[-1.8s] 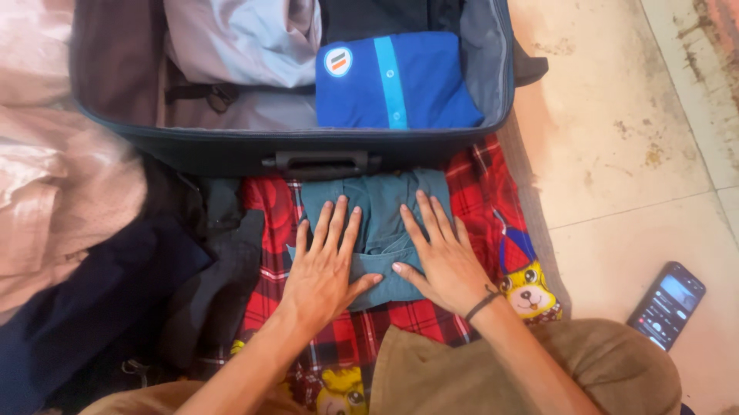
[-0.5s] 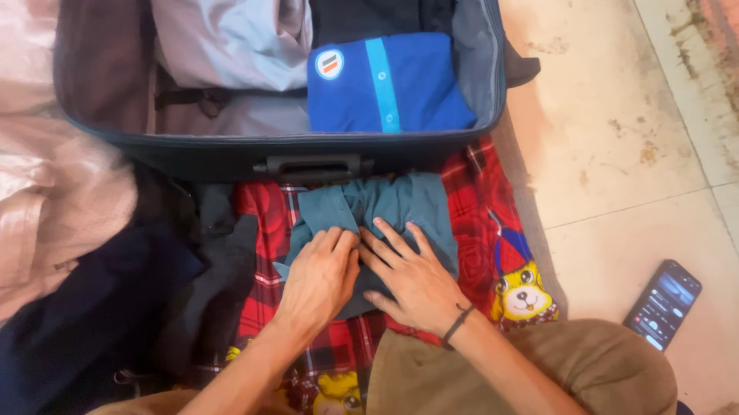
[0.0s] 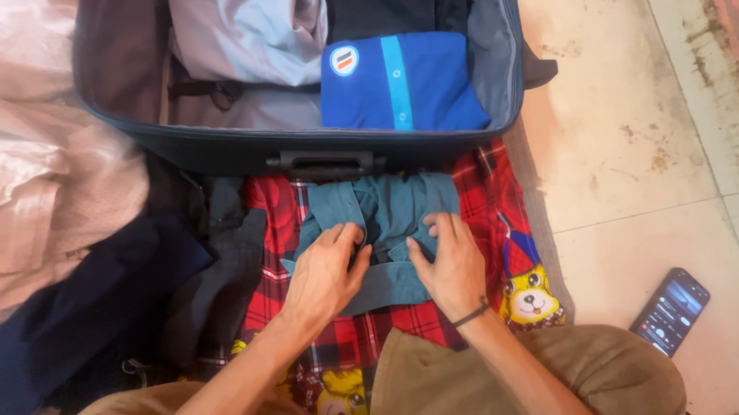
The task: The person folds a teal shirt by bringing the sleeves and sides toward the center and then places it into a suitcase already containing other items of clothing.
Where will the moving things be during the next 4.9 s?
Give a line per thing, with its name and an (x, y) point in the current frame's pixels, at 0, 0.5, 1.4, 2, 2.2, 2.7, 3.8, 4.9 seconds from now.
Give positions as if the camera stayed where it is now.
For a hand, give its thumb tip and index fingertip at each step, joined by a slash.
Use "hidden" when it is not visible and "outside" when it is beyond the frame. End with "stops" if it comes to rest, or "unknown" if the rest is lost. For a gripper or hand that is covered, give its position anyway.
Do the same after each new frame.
teal collared shirt: (379, 242) (378, 243) (374, 245) (377, 248) (376, 249) (377, 253) (377, 260) (379, 281)
left hand: (367, 249)/(358, 242) (366, 251)/(351, 253) (367, 255)/(356, 252) (361, 240)/(344, 232) (358, 247)/(348, 240) (361, 240)/(354, 240) (364, 269)/(374, 238) (386, 307)/(388, 287)
right hand: (413, 240)/(428, 224) (386, 266)/(419, 249) (394, 287)/(397, 272) (398, 245)/(420, 225) (402, 245)/(420, 216) (416, 253)/(413, 236) (401, 246)/(415, 235) (425, 226)/(426, 220)

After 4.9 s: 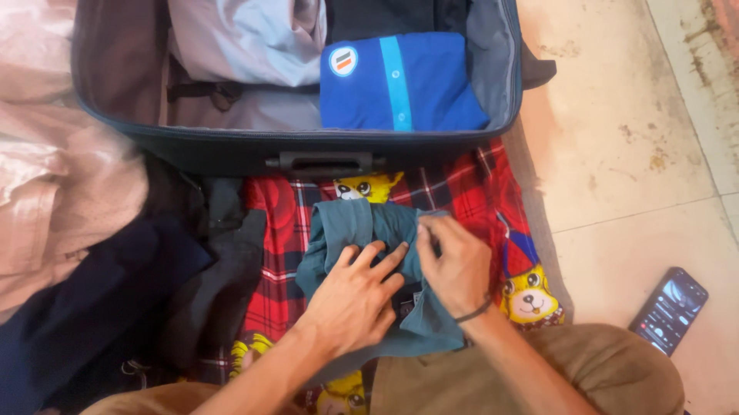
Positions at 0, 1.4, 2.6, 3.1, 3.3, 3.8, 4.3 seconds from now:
teal collared shirt: (379, 280) (375, 279) (371, 279) (374, 267) (381, 258) (377, 248) (383, 249)
left hand: (386, 307)/(388, 286) (364, 254)/(368, 224) (337, 317)/(361, 287) (343, 327)/(357, 286) (355, 281)/(346, 263) (350, 273)/(306, 229) (351, 257)/(332, 231)
right hand: (426, 226)/(427, 219) (392, 263)/(398, 217) (428, 300)/(404, 280) (442, 315)/(407, 283) (434, 279)/(431, 274) (432, 241)/(449, 233) (435, 238)/(441, 230)

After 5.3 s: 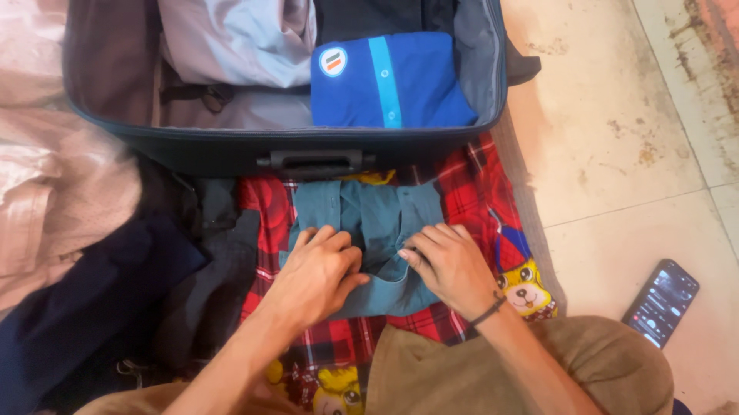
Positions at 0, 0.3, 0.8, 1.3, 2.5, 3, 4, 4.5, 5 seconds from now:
teal collared shirt: (368, 247) (368, 241) (369, 240) (367, 241) (378, 240) (382, 241) (436, 220) (389, 222) (375, 253)
left hand: (368, 280)/(353, 266) (342, 239)/(331, 241) (347, 241)/(337, 234) (369, 260)/(335, 207) (340, 228)/(316, 233) (354, 258)/(327, 226) (305, 231)/(342, 234) (335, 269)/(333, 238) (329, 262)/(305, 223)
right hand: (404, 254)/(410, 249) (422, 220)/(435, 220) (387, 258)/(392, 217) (372, 269)/(384, 210) (387, 314)/(386, 221) (388, 294)/(398, 205) (488, 247)/(471, 221) (465, 250)/(447, 225) (433, 262)/(442, 256)

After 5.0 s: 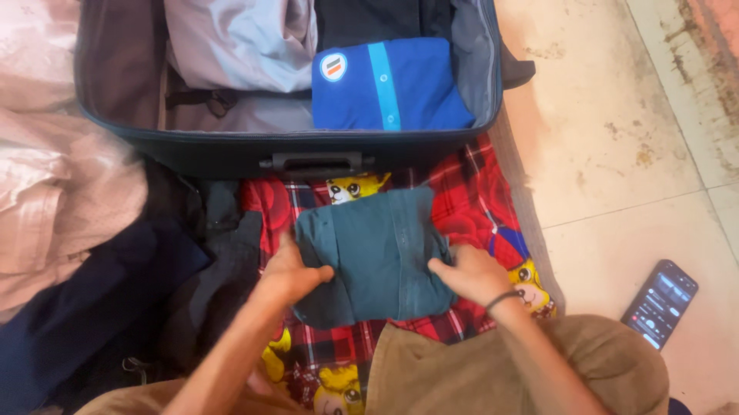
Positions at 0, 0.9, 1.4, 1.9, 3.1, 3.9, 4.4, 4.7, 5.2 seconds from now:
teal collared shirt: (374, 257) (371, 261) (367, 264) (372, 273) (375, 271) (378, 276) (376, 276) (375, 279) (375, 287)
left hand: (329, 266)/(304, 227) (365, 264)/(355, 260) (346, 231)/(335, 222) (345, 244)/(326, 237) (394, 291)/(383, 240) (404, 304)/(392, 248) (395, 271)/(374, 219) (398, 280)/(379, 233) (405, 321)/(393, 256)
right hand: (431, 265)/(440, 259) (397, 257)/(394, 240) (385, 263)/(388, 224) (357, 294)/(363, 228) (402, 248)/(406, 222) (401, 241)/(402, 235) (403, 242)/(407, 221) (401, 243)/(408, 230) (401, 234)/(401, 229)

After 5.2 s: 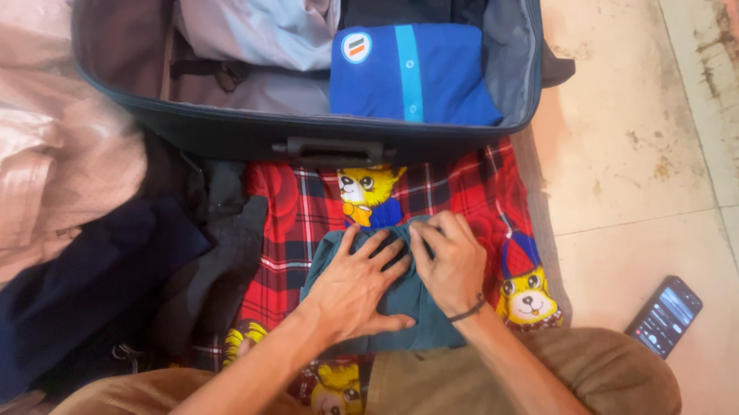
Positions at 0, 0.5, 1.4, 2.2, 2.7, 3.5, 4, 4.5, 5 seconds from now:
teal collared shirt: (382, 286) (386, 282) (389, 248) (385, 248) stops
left hand: (412, 324)/(403, 254) (388, 249)/(365, 208) (353, 222)/(305, 202) (362, 251)/(346, 258) (388, 261)/(363, 268) (373, 247)/(361, 247) (379, 270)/(351, 273) (385, 273)/(362, 282) (389, 287)/(362, 292)
right hand: (415, 232)/(415, 227) (437, 233)/(430, 219) (447, 220)/(458, 219) (409, 250)/(430, 253) (398, 261)/(421, 265) (410, 244)/(423, 248) (400, 255)/(429, 271) (398, 253)/(417, 264) (393, 258)/(421, 276)

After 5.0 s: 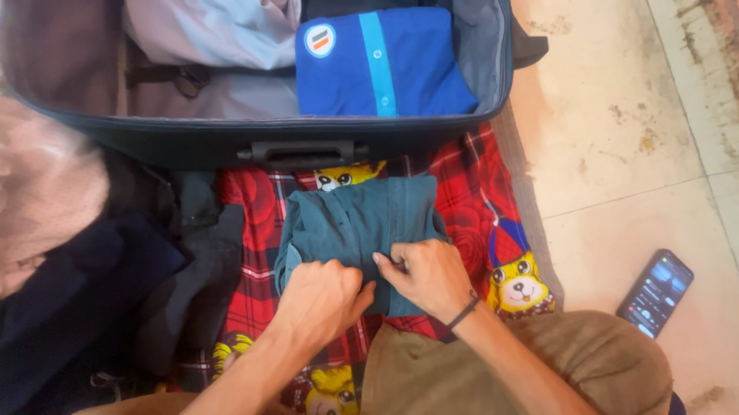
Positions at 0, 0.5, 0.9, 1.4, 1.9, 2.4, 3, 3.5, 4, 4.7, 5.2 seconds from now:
teal collared shirt: (363, 247) (364, 248) (366, 250) (367, 248) (365, 250) (371, 252) (370, 285) (380, 280) (372, 259) (374, 256) (371, 253)
left hand: (373, 286)/(346, 294) (370, 277)/(353, 286) (355, 240)/(337, 249) (368, 256)/(351, 205) (331, 225)/(316, 190) (328, 236)/(303, 231) (288, 341)/(325, 291) (325, 227)/(293, 225) (338, 235)/(310, 208) (338, 226)/(310, 196) (316, 203)/(322, 181)
right hand: (375, 257)/(405, 273) (385, 256)/(405, 269) (396, 237)/(417, 252) (376, 252)/(391, 204) (395, 231)/(407, 188) (415, 231)/(428, 213) (459, 306)/(438, 281) (433, 218)/(436, 207) (426, 217)/(427, 206) (424, 216)/(431, 186) (446, 204)/(446, 174)

